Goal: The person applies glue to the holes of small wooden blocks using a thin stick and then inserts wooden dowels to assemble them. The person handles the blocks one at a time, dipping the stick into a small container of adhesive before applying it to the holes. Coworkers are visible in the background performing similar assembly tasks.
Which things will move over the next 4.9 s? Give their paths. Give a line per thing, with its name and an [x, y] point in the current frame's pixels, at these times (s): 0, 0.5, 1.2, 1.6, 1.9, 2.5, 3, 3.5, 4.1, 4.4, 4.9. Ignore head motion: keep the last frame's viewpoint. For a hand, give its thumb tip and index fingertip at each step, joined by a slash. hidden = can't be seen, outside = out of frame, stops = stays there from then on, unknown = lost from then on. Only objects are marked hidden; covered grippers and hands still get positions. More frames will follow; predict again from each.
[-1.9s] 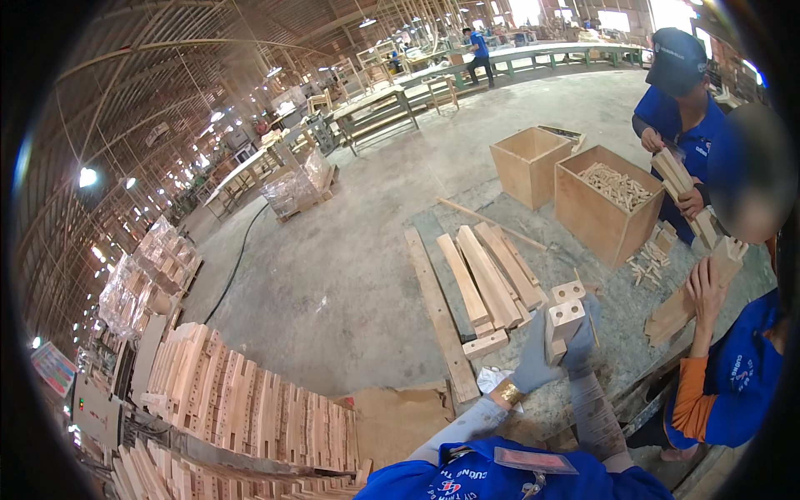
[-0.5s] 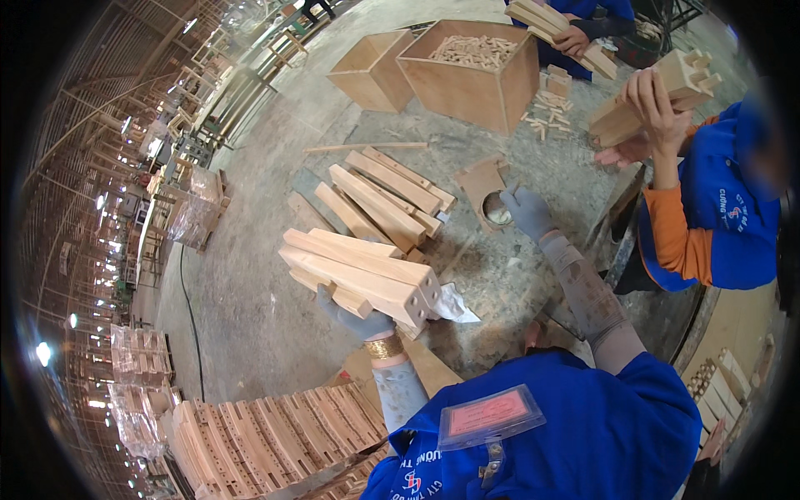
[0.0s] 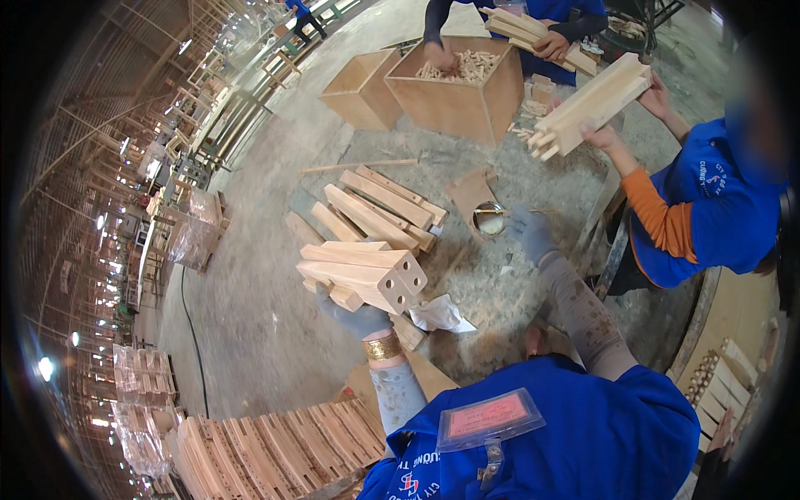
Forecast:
bundle of drilled wooden blocks: [362, 275] [373, 263] [370, 255] [372, 253] [369, 254] [367, 258] [369, 254] [369, 255] [366, 258] stops
thin wooden glue stick: [500, 211] [497, 189] [510, 221] [498, 214] [510, 192] [502, 220] [508, 226] [495, 216] [485, 233] [493, 231] [505, 219]
left hand: [330, 286]/[326, 264] [331, 275]/[336, 253] [321, 268]/[339, 237] [332, 266]/[340, 240] [353, 263]/[331, 253] [350, 264]/[333, 254] [325, 269]/[338, 243] [327, 269]/[336, 242] [329, 269]/[331, 248] [326, 270]/[331, 243] [344, 269]/[325, 252]
right hand: [519, 204]/[512, 208] [521, 179]/[516, 187] [477, 227]/[478, 221] [467, 218]/[467, 221] [495, 189]/[487, 198] [474, 225]/[473, 229] [478, 228]/[475, 234] [479, 215]/[470, 220] [445, 244]/[444, 238] [463, 235]/[458, 239] [464, 233]/[463, 231]

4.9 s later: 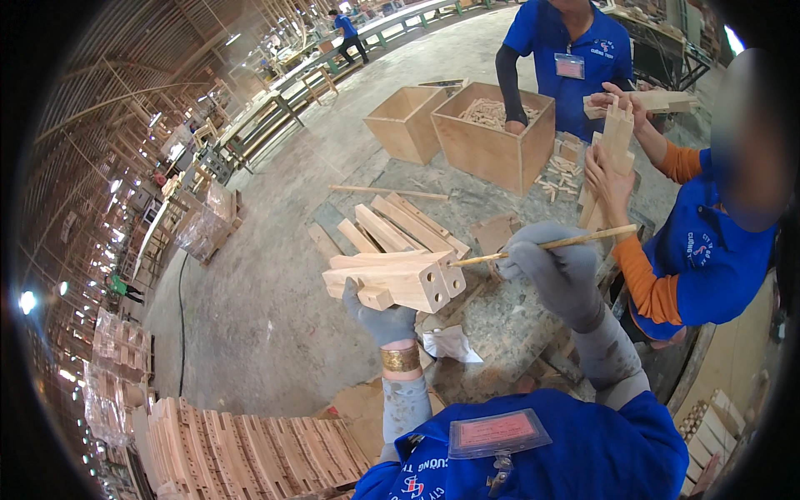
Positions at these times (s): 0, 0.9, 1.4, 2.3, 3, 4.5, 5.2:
bundle of drilled wooden blocks: [396, 279] [392, 274] [394, 274] [387, 279] [375, 295] [391, 281] [396, 273]
thin wooden glue stick: [545, 246] [549, 252] [526, 260] [552, 229] [517, 253] [529, 255] [536, 275]
left hand: [379, 281]/[361, 263] [365, 281]/[350, 266] [367, 279]/[360, 257] [338, 289]/[351, 263] [337, 306]/[347, 277] [383, 281]/[366, 272] [350, 277]/[363, 253]
right hand: [511, 255]/[510, 253] [538, 245]/[527, 251] [488, 266]/[486, 262] [537, 222]/[530, 224] [510, 250]/[517, 255] [542, 243]/[536, 250] [515, 278]/[510, 272]

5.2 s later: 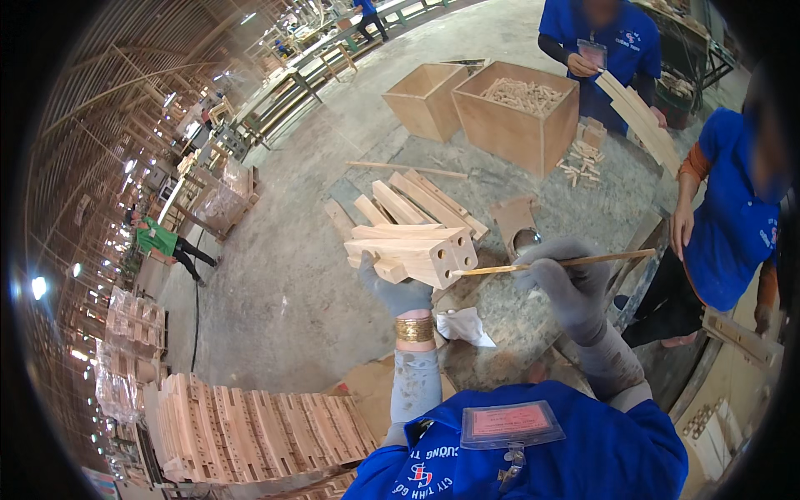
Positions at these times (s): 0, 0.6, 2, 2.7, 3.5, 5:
bundle of drilled wooden blocks: [411, 252] [406, 257] [442, 231] [569, 201] [608, 214] [608, 214]
bundle of drilled wooden blocks: [401, 206] [401, 206] [401, 206] [401, 206] [401, 206] [454, 246]
thin wooden glue stick: [556, 262] [541, 274] [597, 245] [662, 264] [465, 270] [471, 185]
left hand: [363, 255]/[378, 231] [362, 257]/[379, 229] [394, 233]/[395, 217] [576, 209]/[577, 210] [399, 268]/[408, 241] [457, 255]/[446, 221]
right hand: [535, 264]/[530, 257] [510, 281]/[511, 276] [588, 242]/[580, 230] [664, 265]/[659, 254] [455, 267]/[459, 245] [457, 209]/[456, 182]

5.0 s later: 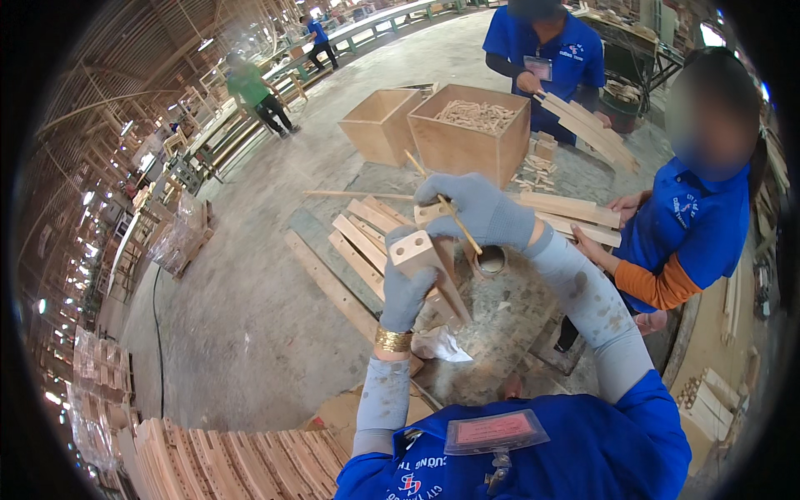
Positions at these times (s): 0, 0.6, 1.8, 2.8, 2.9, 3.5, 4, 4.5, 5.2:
bundle of drilled wooden blocks: [431, 260] [427, 250] [426, 266] [432, 269] [430, 272] [467, 248] [484, 250] stops
thin wooden glue stick: [442, 201] [466, 239] [494, 247] [516, 263] [519, 262] [539, 157] [501, 165] [514, 163] [534, 170]
left hand: [431, 270]/[417, 239] [452, 258]/[403, 221] [462, 263]/[413, 240] [467, 267]/[411, 246] [467, 270]/[413, 248] [502, 255]/[455, 233] [516, 259]/[469, 233] stops
right hand: [431, 224]/[428, 199] [448, 252]/[447, 219] [488, 250]/[497, 256] [520, 262]/[516, 262] [520, 258]/[519, 263] [519, 160]/[519, 170] [484, 193]/[506, 191] [499, 182]/[513, 177] [513, 201]/[527, 194]

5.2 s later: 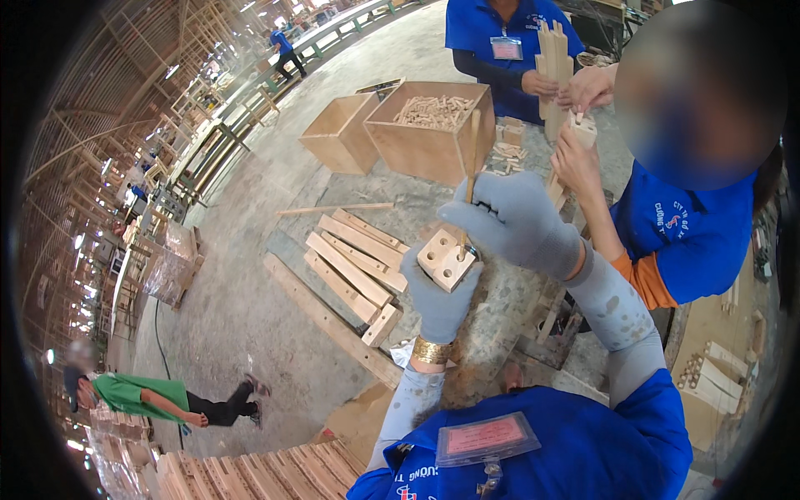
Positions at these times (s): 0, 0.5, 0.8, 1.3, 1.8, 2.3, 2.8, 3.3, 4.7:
bundle of drilled wooden blocks: [446, 259] [442, 259] [440, 258] [398, 275] [394, 280] [396, 274] [416, 265] [416, 268] [409, 271]
thin wooden glue stick: [471, 181] [457, 194] [459, 187] [459, 235] [460, 238] [477, 184] [384, 196] [366, 217] [461, 255]
left hand: [477, 267]/[423, 247] [473, 267]/[422, 246] [471, 267]/[418, 244] [432, 271]/[372, 256] [428, 277]/[369, 263] [437, 273]/[379, 259] [450, 269]/[396, 252] [450, 266]/[396, 253] [446, 274]/[391, 258]
right hand: [448, 222]/[466, 210] [444, 233]/[460, 227] [447, 223]/[462, 218] [456, 237]/[464, 238] [453, 247]/[462, 247] [473, 180]/[471, 194] [365, 227]/[389, 221] [360, 251]/[380, 237] [459, 245]/[467, 252]

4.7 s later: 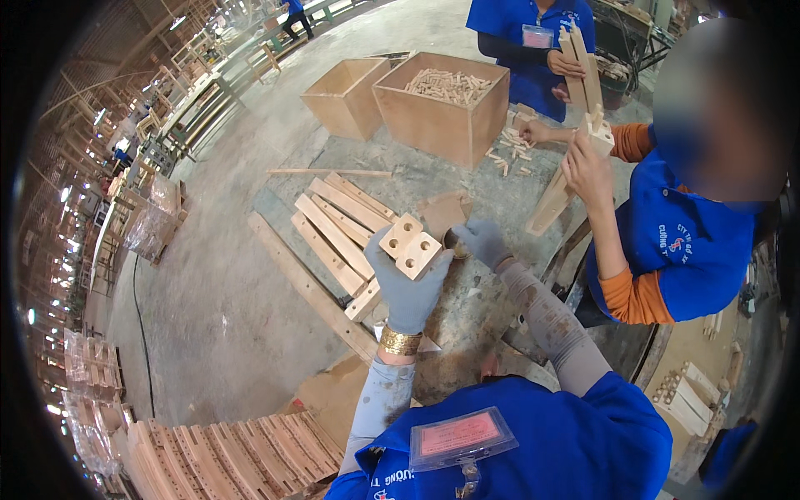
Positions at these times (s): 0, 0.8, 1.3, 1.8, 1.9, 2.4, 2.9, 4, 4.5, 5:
bundle of drilled wooden blocks: [410, 246] [414, 238] [409, 245] [400, 237] [406, 235] [405, 236] [347, 248] [326, 300] [343, 284] [356, 272]
thin wooden glue stick: [458, 235] [438, 185] [411, 207] [520, 169] [499, 184] [438, 204] [410, 209] [474, 236] [485, 223] [520, 236]
left hand: [449, 254]/[391, 230] [452, 246]/[395, 222] [450, 242]/[395, 217] [437, 247]/[385, 223] [438, 248]/[388, 222] [445, 282]/[393, 235] [417, 293]/[402, 280] [285, 300]/[292, 268] [290, 286]/[310, 250] [307, 276]/[314, 253]
right hand: [458, 225]/[464, 233] [410, 230]/[416, 222] [394, 250]/[403, 238] [492, 170]/[474, 172] [481, 182]/[464, 182] [435, 201]/[422, 199] [392, 202]/[380, 198] [477, 234]/[472, 239] [501, 214]/[494, 222] [499, 235]/[495, 233]

